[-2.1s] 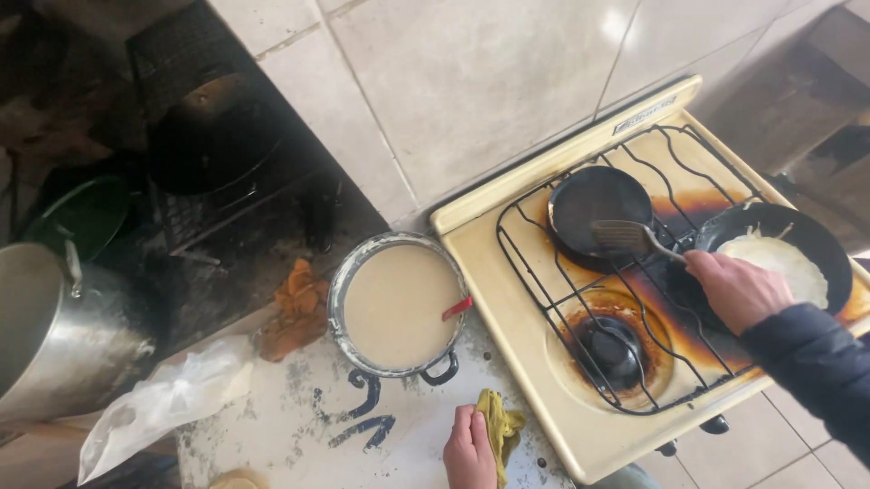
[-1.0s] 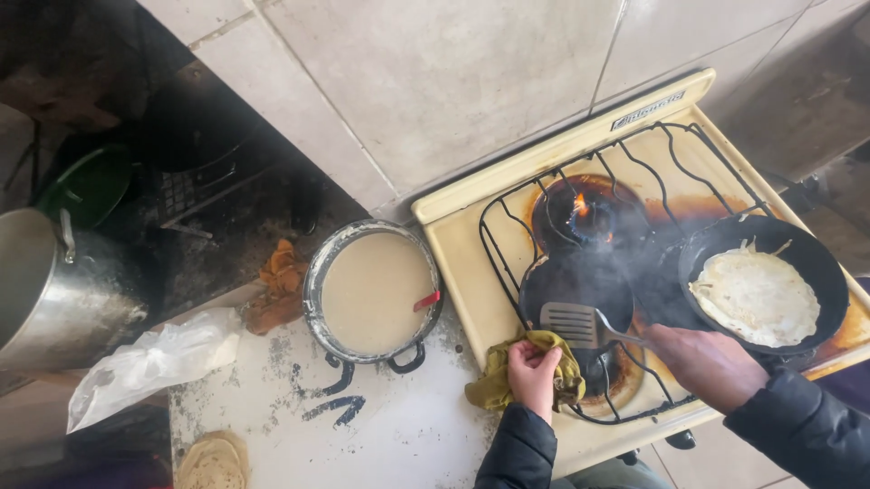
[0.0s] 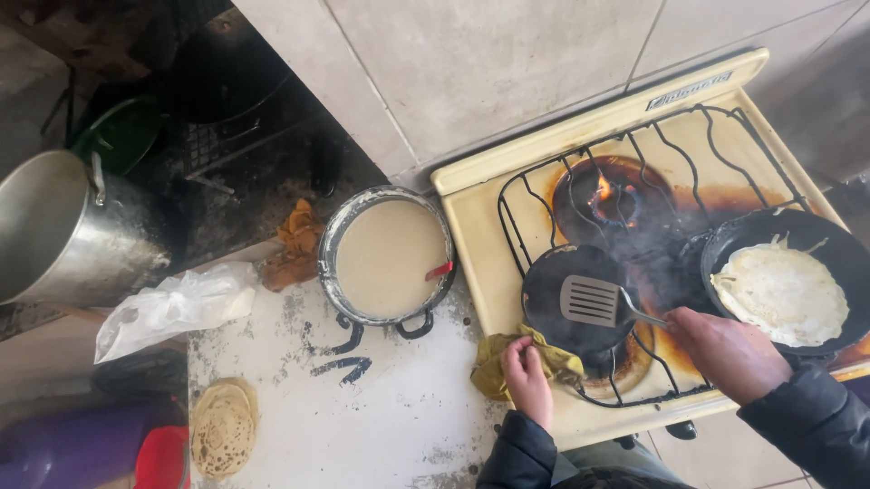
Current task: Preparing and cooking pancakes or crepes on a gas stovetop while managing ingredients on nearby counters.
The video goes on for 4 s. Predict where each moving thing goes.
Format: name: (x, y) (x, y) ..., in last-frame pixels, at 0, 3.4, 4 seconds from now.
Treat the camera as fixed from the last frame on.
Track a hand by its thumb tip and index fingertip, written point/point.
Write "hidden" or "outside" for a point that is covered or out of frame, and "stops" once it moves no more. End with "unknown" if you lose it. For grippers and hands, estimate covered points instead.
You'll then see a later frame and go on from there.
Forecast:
small black frying pan: (578, 300) outside outside
slotted metal spatula: (620, 306) (34, 261) outside
yellow-green cloth: (523, 364) outside outside
left hand: (531, 349)/(530, 341) outside outside
right hand: (670, 336)/(676, 327) (44, 252)/(60, 253) outside

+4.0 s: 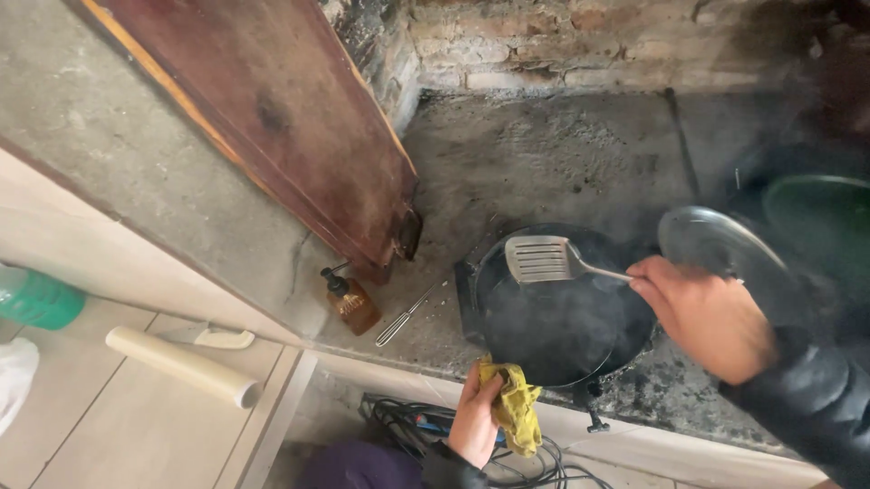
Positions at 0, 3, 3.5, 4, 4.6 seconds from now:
small black frying pan: (549, 323) hidden hidden hidden outside
slotted metal spatula: (572, 262) hidden hidden outside outside
yellow-green cloth: (514, 402) hidden hidden hidden outside

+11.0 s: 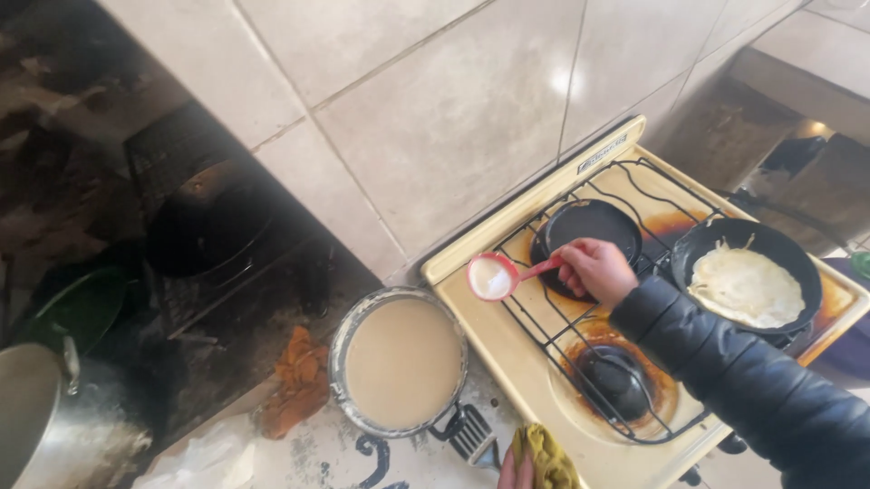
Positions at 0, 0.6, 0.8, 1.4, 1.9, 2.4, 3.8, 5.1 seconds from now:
small black frying pan: (591, 239) (591, 239) (590, 245) (593, 243) (593, 243) (596, 243) (584, 290) (543, 286)
yellow-green cloth: (544, 458) (591, 296) (591, 284) (588, 264) (587, 256) (595, 250) (585, 344) (546, 341)
red plastic scoop: (498, 276) (598, 209) (591, 224) (607, 205) (608, 205) (612, 196) (590, 240) (583, 245)
left hand: (530, 478)/(526, 456) (565, 305)/(542, 297) (575, 300)/(543, 291) (580, 294)/(546, 282) (582, 293)/(550, 279) (580, 292)/(556, 287) (562, 348)/(556, 343) (517, 342)/(489, 325)
right hand: (561, 250)/(554, 261) (642, 194)/(640, 201) (631, 208)/(633, 212) (653, 207)/(650, 202) (654, 214)/(648, 206) (657, 213)/(653, 201) (642, 262)/(630, 244) (649, 267)/(634, 249)

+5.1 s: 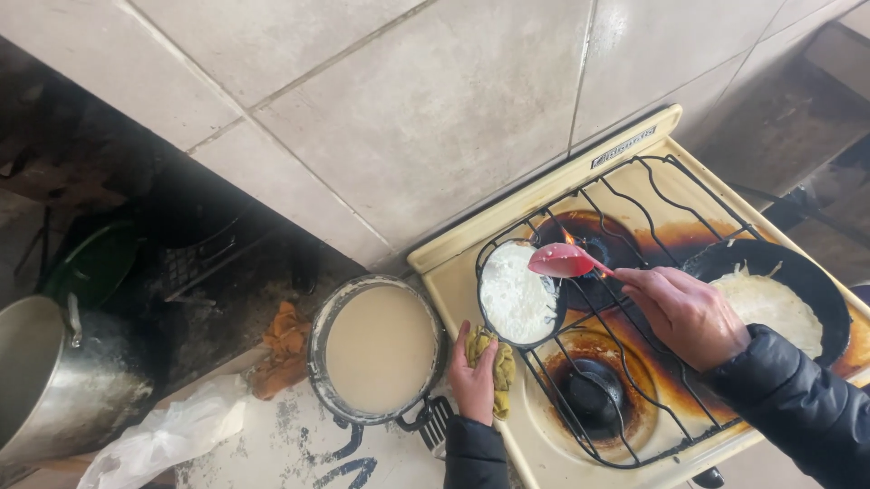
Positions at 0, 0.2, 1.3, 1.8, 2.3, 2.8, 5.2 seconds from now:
small black frying pan: (522, 293) (525, 287) (567, 260) (580, 233) (584, 248) stops
slotted metal spatula: (438, 429) (438, 429) (438, 429) (438, 429) (438, 429) (438, 429) (830, 334)
yellow-green cloth: (493, 368) (493, 351) (522, 312) (572, 293) (576, 373) (573, 388) hidden
red plastic scoop: (564, 261) (576, 251) (612, 214) (614, 202) (592, 258) (611, 278) (425, 358)
left hand: (493, 342)/(468, 321) (493, 323)/(469, 305) (537, 318)/(507, 301) (579, 298)/(557, 281) (580, 368)/(556, 346) (578, 380)/(554, 358) unknown
right hand: (631, 295)/(619, 273) (641, 289)/(631, 266) (649, 246)/(646, 230) (647, 236)/(642, 220) (636, 280)/(622, 267) (652, 290)/(639, 280) (852, 375)/(839, 354)

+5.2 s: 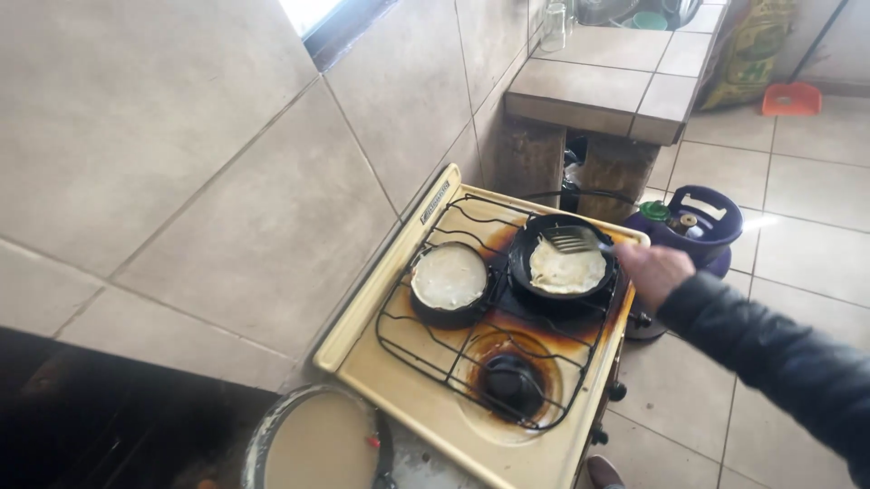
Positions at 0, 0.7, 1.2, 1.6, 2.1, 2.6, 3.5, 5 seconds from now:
slotted metal spatula: (595, 244) (606, 239) (593, 260) (503, 412) outside outside outside hidden
yellow-green cloth: hidden hidden (545, 475) outside outside outside outside (603, 304)
cooked crepe: (567, 265) (567, 265) (549, 255) (452, 456) outside outside hidden hidden
right hand: (624, 262)/(613, 255) (619, 215)/(622, 213) (619, 252)/(610, 253) unknown

